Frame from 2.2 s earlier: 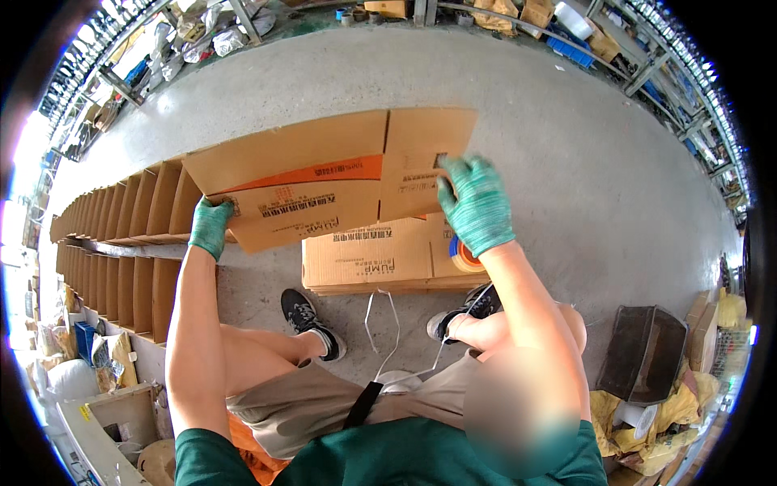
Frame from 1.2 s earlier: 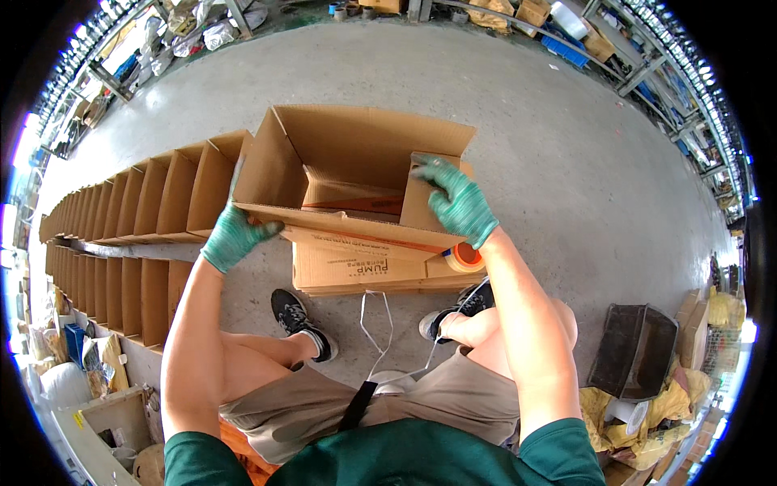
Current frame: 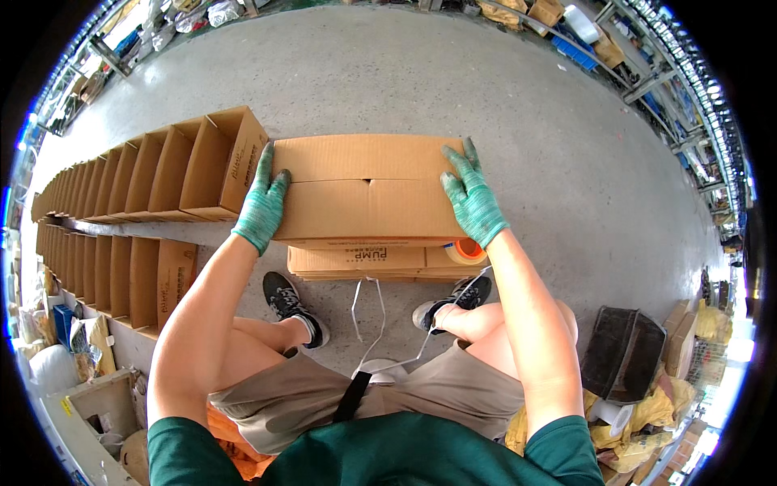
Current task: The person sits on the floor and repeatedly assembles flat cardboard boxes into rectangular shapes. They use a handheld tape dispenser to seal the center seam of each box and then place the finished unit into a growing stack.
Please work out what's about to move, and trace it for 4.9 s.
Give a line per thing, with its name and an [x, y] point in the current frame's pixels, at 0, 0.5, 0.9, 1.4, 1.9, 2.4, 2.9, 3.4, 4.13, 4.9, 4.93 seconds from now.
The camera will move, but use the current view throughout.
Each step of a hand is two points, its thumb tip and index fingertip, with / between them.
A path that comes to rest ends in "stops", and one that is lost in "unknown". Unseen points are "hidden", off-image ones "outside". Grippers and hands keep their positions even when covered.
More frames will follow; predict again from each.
blue and orange tape dispenser: [466, 250] [467, 230] [500, 173] [413, 168] [417, 167] [399, 169] [360, 168] [357, 168] [526, 187] [488, 201] [482, 213]
left hand: [287, 172]/[274, 146] [285, 178]/[279, 151] [290, 178]/[284, 153] [295, 178]/[287, 148] [364, 163]/[393, 193] [323, 160]/[324, 170] [256, 180]/[267, 187] [294, 164]/[302, 149] [308, 172]/[299, 151] stops
right hand: [445, 179]/[446, 150] [454, 232]/[458, 219] [496, 176]/[500, 162] [427, 146]/[422, 145] [447, 154]/[447, 159] [428, 177]/[434, 171] [381, 168]/[402, 167] [381, 166]/[380, 152] [535, 189]/[535, 174] [483, 221]/[482, 200] [479, 229]/[478, 208]

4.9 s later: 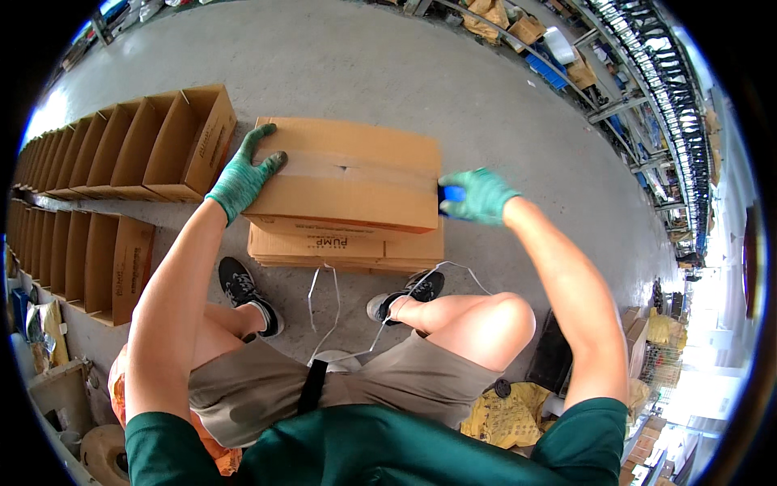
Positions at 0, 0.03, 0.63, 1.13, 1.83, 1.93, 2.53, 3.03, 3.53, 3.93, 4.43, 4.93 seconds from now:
printed cardboard box: [346, 176] [346, 176] [343, 176] [336, 177] [342, 125] [338, 106] [146, 230] [154, 275] [141, 274] [120, 262] [115, 251] [115, 251]
printed cardboard box: [345, 245] [345, 245] [345, 245] [345, 245] [345, 245] [345, 245] [345, 245] [345, 245] [345, 245] [345, 245] [345, 245] [358, 194]
blue and orange tape dispenser: [452, 194] [444, 205] [436, 210] [429, 214] [429, 214] [429, 214] [429, 214] [429, 214] [400, 213] [391, 212] [401, 201] [430, 202]
left hand: [284, 157]/[275, 131] [285, 156]/[276, 130] [292, 156]/[277, 124] [258, 153]/[258, 145] [159, 95]/[212, 93] [164, 90]/[211, 102] [99, 307]/[104, 309] [174, 317]/[164, 304] [179, 275]/[181, 273] [156, 284]/[156, 277] [180, 241]/[183, 238] [257, 207]/[258, 200]
right hand: [444, 214]/[444, 195] [440, 221]/[439, 202] [434, 211]/[433, 203] [317, 142]/[329, 118] [492, 115]/[463, 102] [484, 114]/[459, 101] [428, 117]/[399, 110] [419, 156]/[403, 156] [395, 174]/[389, 179] [385, 177]/[382, 185] [412, 186]/[414, 174] [408, 224]/[412, 204]

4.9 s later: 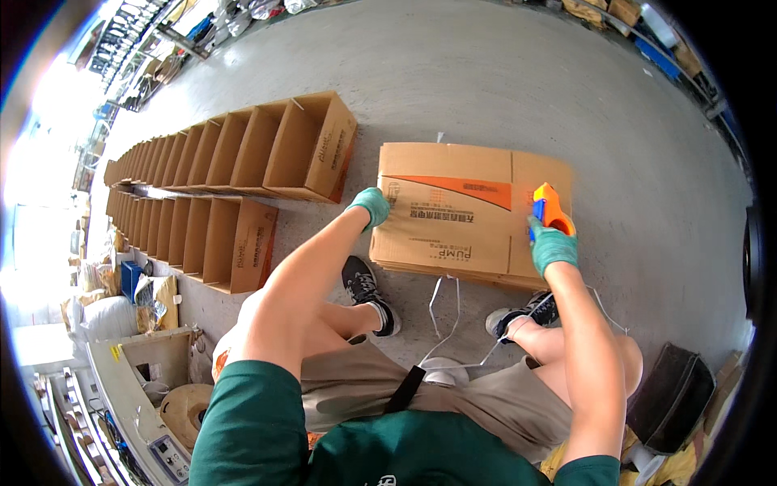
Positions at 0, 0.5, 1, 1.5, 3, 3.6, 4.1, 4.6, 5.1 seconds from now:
printed cardboard box: [471, 209] [466, 208] [446, 195] [398, 167] [446, 181] [451, 194] [449, 195] [453, 195] [444, 200]
blue and orange tape dispenser: [550, 215] [547, 214] [552, 206] [549, 253] [549, 253] [549, 253] [554, 226] [497, 150] [459, 172]
left hand: [377, 213]/[378, 206] [389, 203]/[383, 200] [364, 173]/[358, 163] [298, 173]/[300, 159] [369, 187]/[345, 154] [364, 173]/[359, 147] [366, 177]/[363, 150] [371, 177]/[368, 148] [399, 164]/[405, 169]
right hand: [530, 237]/[533, 214] [526, 224]/[526, 227] [537, 204]/[538, 202] [538, 179]/[546, 166] [561, 132]/[561, 126] [524, 185]/[524, 158] [523, 244]/[528, 232] [561, 127]/[542, 114] [525, 162]/[525, 167]

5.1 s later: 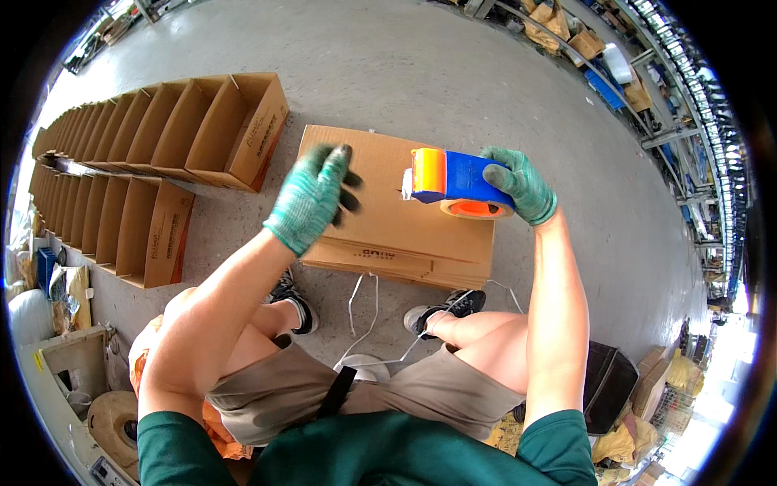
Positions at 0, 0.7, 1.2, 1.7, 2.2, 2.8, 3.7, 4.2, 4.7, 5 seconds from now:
printed cardboard box: [395, 200] [395, 200] [395, 200] [395, 199] [406, 195] [406, 195] [398, 192] [434, 143] [520, 201] [598, 192]
blue and orange tape dispenser: [461, 182] [449, 182] [434, 182] [447, 183] [569, 225] [499, 208] [495, 219] [492, 226] stops
left hand: [351, 155]/[352, 161] [346, 151]/[349, 157] [282, 167]/[291, 174] [322, 157]/[334, 147] [328, 168]/[327, 144] [327, 169]/[327, 141] [306, 156]/[307, 153] [207, 120]/[212, 98] [291, 74]/[294, 25] [376, 114]/[387, 80]
right hand: [481, 173]/[476, 176] [472, 188]/[471, 180] [458, 184]/[465, 179] [465, 179]/[458, 165] [579, 229]/[582, 214] [474, 218]/[473, 210] [449, 158]/[464, 139] [563, 156]/[525, 127] [578, 229]/[568, 215] [611, 270]/[606, 265]

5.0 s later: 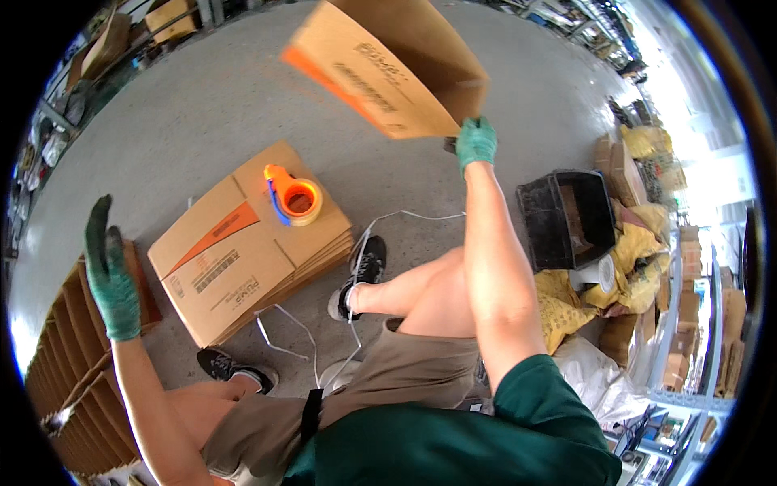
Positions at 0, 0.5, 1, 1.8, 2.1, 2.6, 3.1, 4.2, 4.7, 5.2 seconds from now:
printed cardboard box: [391, 67] [417, 141] [424, 134] [355, 153] stops
printed cardboard box: [243, 241] [243, 241] [243, 241] [242, 245] [237, 247] [242, 244] [242, 245] [145, 261] [154, 263] [171, 250]
blue and orange tape dispenser: [291, 197] [291, 197] [291, 197] [271, 197] [281, 192] [284, 191] [287, 190] [229, 278] stops
left hand: [118, 238]/[105, 209] [169, 254]/[158, 228] [188, 268]/[180, 244] [184, 299]/[179, 290] [181, 297]/[174, 287] [178, 291]/[174, 282] [171, 288]/[169, 285] [97, 322]/[89, 307] [119, 321]/[105, 301] [157, 323]/[126, 287]
right hand: [467, 118]/[460, 119] [443, 174]/[459, 168] [431, 184]/[431, 177] [295, 220]/[281, 200] [301, 218]/[290, 212] [303, 219]/[291, 213] [301, 219]/[288, 214] [221, 176]/[200, 144] [218, 191]/[197, 190] [238, 203]/[214, 198]

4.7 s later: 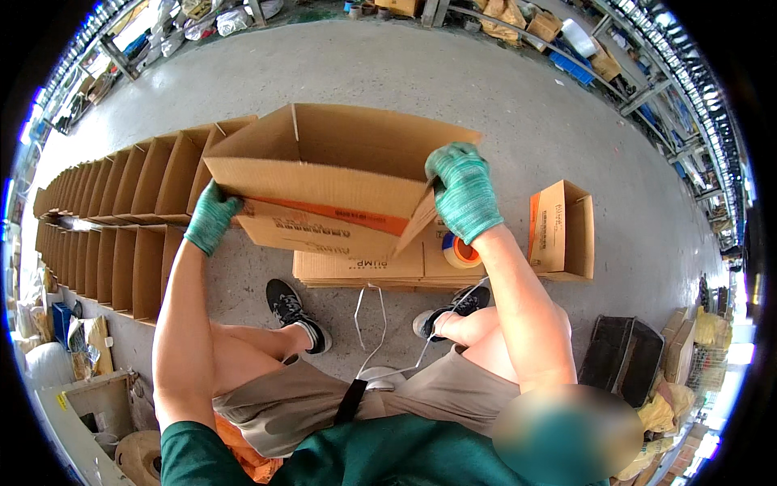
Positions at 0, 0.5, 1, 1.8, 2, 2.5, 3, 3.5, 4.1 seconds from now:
printed cardboard box: [338, 182] [360, 184] [367, 190] [374, 207] [384, 205] [383, 205] [372, 209] [344, 193] [344, 193]
blue and orange tape dispenser: [460, 249] [460, 249] [460, 249] [460, 249] [460, 249] [483, 198] [337, 159] [303, 157] [288, 159]
left hand: [242, 199]/[239, 172] [296, 229]/[285, 178] [295, 195]/[275, 173] [294, 193]/[291, 165] [296, 193]/[296, 166] [302, 193]/[302, 167] [297, 193]/[297, 167] [361, 173]/[384, 196] [300, 170]/[306, 182]
right hand: [447, 176]/[435, 162] [439, 193]/[425, 175] [462, 146]/[463, 138] [440, 193]/[445, 167] [459, 201]/[463, 181] [489, 199]/[487, 194] [425, 178]/[413, 157] [439, 175]/[423, 159] [427, 183]/[408, 162]

